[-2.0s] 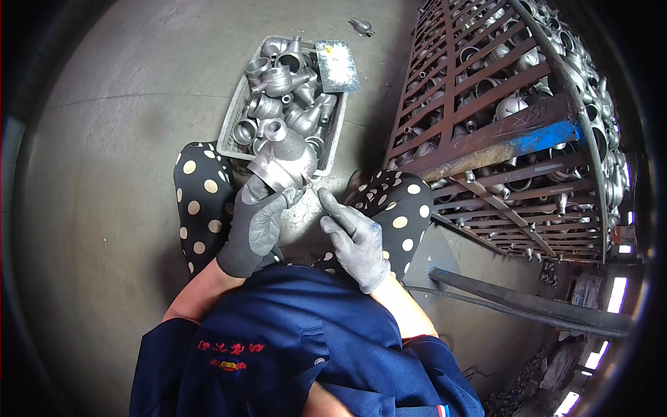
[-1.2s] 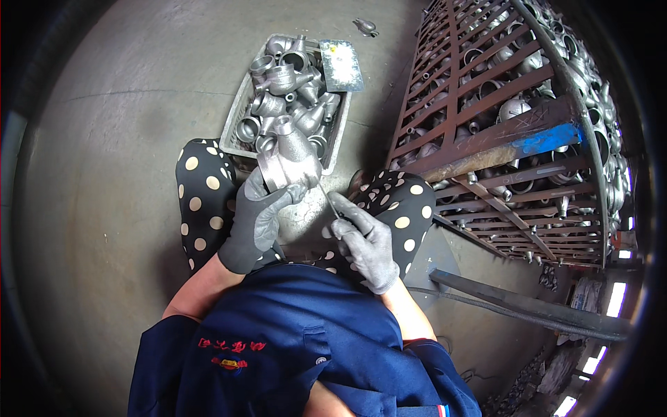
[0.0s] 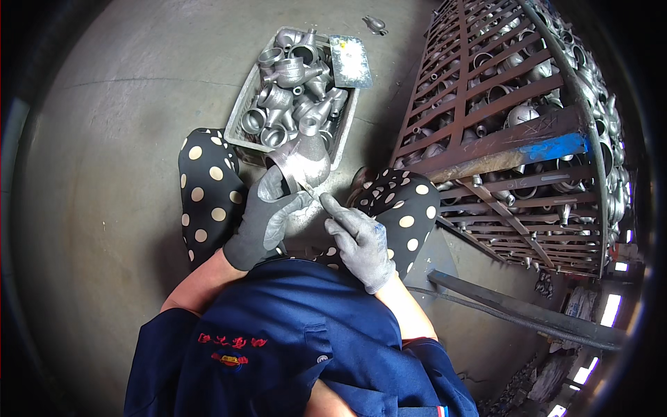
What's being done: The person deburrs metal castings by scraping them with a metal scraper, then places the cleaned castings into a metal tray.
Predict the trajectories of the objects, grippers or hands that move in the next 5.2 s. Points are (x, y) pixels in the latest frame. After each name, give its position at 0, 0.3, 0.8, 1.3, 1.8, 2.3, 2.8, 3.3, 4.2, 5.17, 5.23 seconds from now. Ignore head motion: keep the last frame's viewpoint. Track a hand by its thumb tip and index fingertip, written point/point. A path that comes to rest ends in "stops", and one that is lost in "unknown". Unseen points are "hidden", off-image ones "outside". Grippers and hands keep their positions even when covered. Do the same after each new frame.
silver metal casting: (301, 160) (304, 160) (302, 160) (306, 170) (326, 188) (327, 189) (329, 197) (339, 196) (322, 178) (315, 182) (315, 180)
flat metal scraper: (316, 197) (321, 200) (335, 203) (357, 190) (379, 146) (361, 156) (373, 149) (399, 148) (393, 155) (389, 150) (390, 144)
left hand: (308, 194)/(305, 161) (309, 197)/(306, 162) (299, 187)/(301, 163) (302, 193)/(303, 167) (317, 213)/(322, 183) (317, 206)/(320, 185) (320, 220)/(324, 183) (327, 234)/(341, 192) (274, 165)/(288, 161) (270, 160)/(282, 154) (268, 158)/(280, 153)
right hand: (330, 225)/(326, 195) (334, 224)/(330, 194) (347, 227)/(340, 200) (364, 219)/(359, 195) (357, 178)/(367, 144) (338, 184)/(341, 168) (346, 181)/(348, 169) (367, 169)/(362, 158) (372, 165)/(366, 177) (368, 162)/(359, 176) (367, 159)/(359, 171)

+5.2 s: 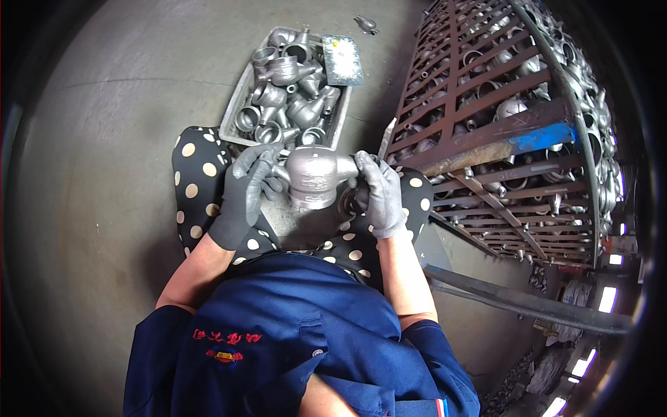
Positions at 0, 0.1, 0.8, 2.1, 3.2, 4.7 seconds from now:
silver metal casting: (313, 175) (313, 173) (564, 103) hidden hidden hidden
silver metal casting: (272, 96) (272, 96) (272, 96) (272, 106) (305, 162) (310, 179)
flat metal scraper: (385, 143) (386, 138) hidden (364, 139) (362, 171) (368, 175)
left hand: (269, 154)/(280, 148) (266, 152)/(278, 148) (273, 144)/(285, 135) (278, 102)/(274, 102) (245, 134)/(262, 139) (278, 167)/(293, 129)
right hand: (365, 155)/(356, 169) (364, 152)/(356, 164) (603, 136)/(600, 126) (353, 153)/(344, 155) (333, 196)/(326, 176) (344, 195)/(331, 181)

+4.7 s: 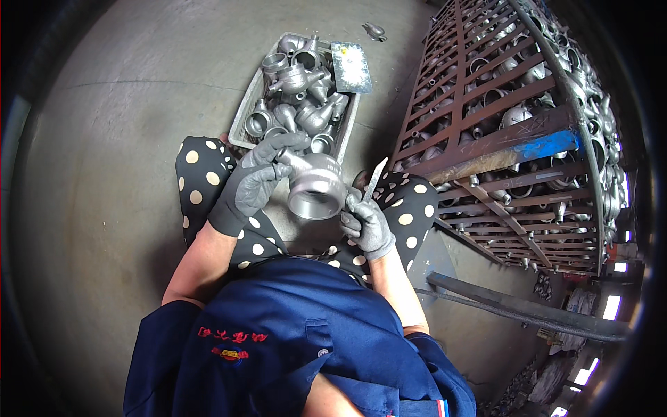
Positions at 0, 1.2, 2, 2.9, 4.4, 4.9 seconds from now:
silver metal casting: (316, 185) (323, 171) (326, 187) (305, 179) stops
flat metal scraper: (373, 181) (385, 175) (382, 173) (347, 195) stops
left hand: (284, 173)/(300, 136) (286, 158)/(296, 156) (298, 165)/(312, 163) (277, 162)/(287, 161) (278, 164)/(285, 172) (283, 162)/(287, 173)
right hand: (349, 201)/(336, 187) (366, 183)/(349, 187) (371, 180)/(356, 191) (350, 215)/(350, 182) (356, 221)/(348, 206) (362, 221)/(357, 195)

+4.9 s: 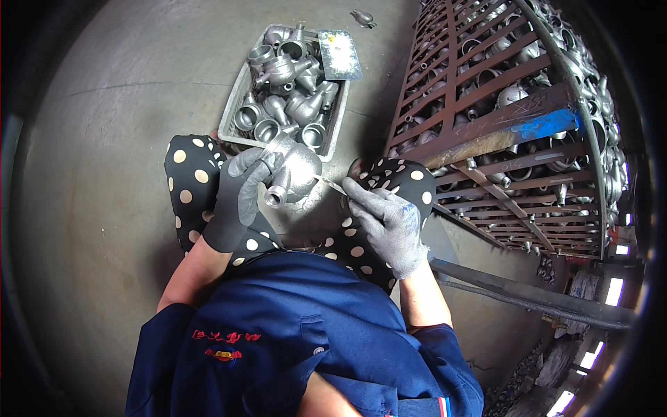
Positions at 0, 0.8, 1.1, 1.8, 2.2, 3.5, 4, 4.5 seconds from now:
silver metal casting: (280, 70) (280, 70) (280, 70) (280, 70) (280, 70) (280, 70) (281, 75) (285, 89)
flat metal scraper: (337, 188) (333, 182) (311, 204) (377, 161) (358, 161) hidden (370, 149) (349, 148)
left hand: (269, 155)/(274, 166) (275, 161)/(287, 158) (274, 161)/(285, 156) (261, 151)/(284, 146) (274, 158)/(291, 156) (254, 106)/(266, 100) (276, 69)/(274, 57) (279, 79)/(281, 74)
right hand: (355, 211)/(348, 184) (326, 202)/(327, 164) (323, 214)/(307, 183) (355, 176)/(352, 157) (336, 183)/(330, 191) (622, 133)/(623, 121) (359, 162)/(351, 157) (349, 155)/(340, 150)

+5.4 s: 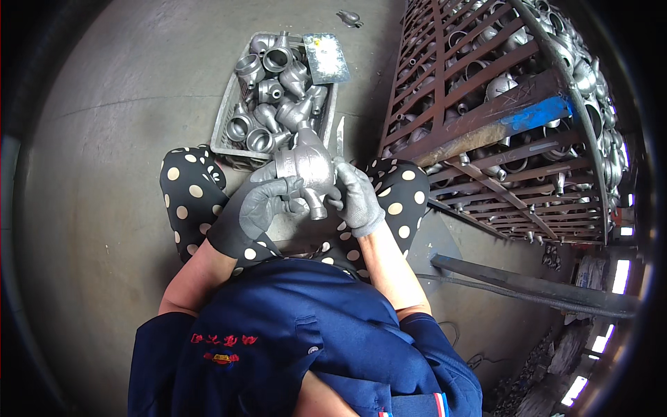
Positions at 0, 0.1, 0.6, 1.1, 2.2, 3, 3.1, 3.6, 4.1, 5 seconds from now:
silver metal casting: (306, 169) (306, 170) (291, 160) (289, 158) (294, 162) (295, 165) stops
flat metal scraper: (340, 141) (339, 142) (341, 183) (320, 178) (336, 195) (333, 192) (333, 190) (340, 179) (330, 173) (325, 187)
left hand: (291, 181)/(306, 164) (290, 182)/(304, 164) (280, 175)/(292, 151) (276, 175)/(288, 154) (283, 181)/(299, 157) (280, 190)/(297, 157) (281, 191)/(296, 157) (281, 184)/(298, 159) (280, 184)/(299, 156) (276, 183)/(296, 159)
right hand: (339, 162)/(322, 169) (339, 163)/(322, 171) (347, 201)/(343, 172) (338, 208)/(330, 173) (361, 198)/(347, 199) (358, 198)/(342, 185) (359, 198)/(342, 186) (360, 194)/(345, 177) (361, 196)/(348, 171) (354, 207)/(341, 184)

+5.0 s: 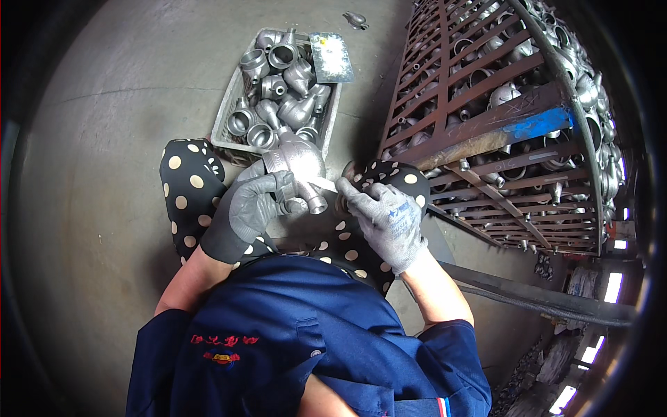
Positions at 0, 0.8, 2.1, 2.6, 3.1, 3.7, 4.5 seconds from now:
silver metal casting: (296, 165) (294, 163) (304, 170) stops
flat metal scraper: (327, 185) (333, 196) (338, 163) (345, 166) (341, 164) (339, 162) (356, 163)
left hand: (279, 177)/(300, 155) (283, 178)/(301, 154) (293, 187)/(306, 165) (300, 188)/(313, 166) (297, 191)/(310, 167) (304, 193)/(313, 172) (295, 195)/(306, 166)
right hand: (355, 207)/(344, 183) (353, 210)/(341, 189) (316, 184)/(338, 136) (325, 194)/(341, 145) (324, 200)/(338, 149) (324, 196)/(336, 149) (341, 194)/(347, 160)

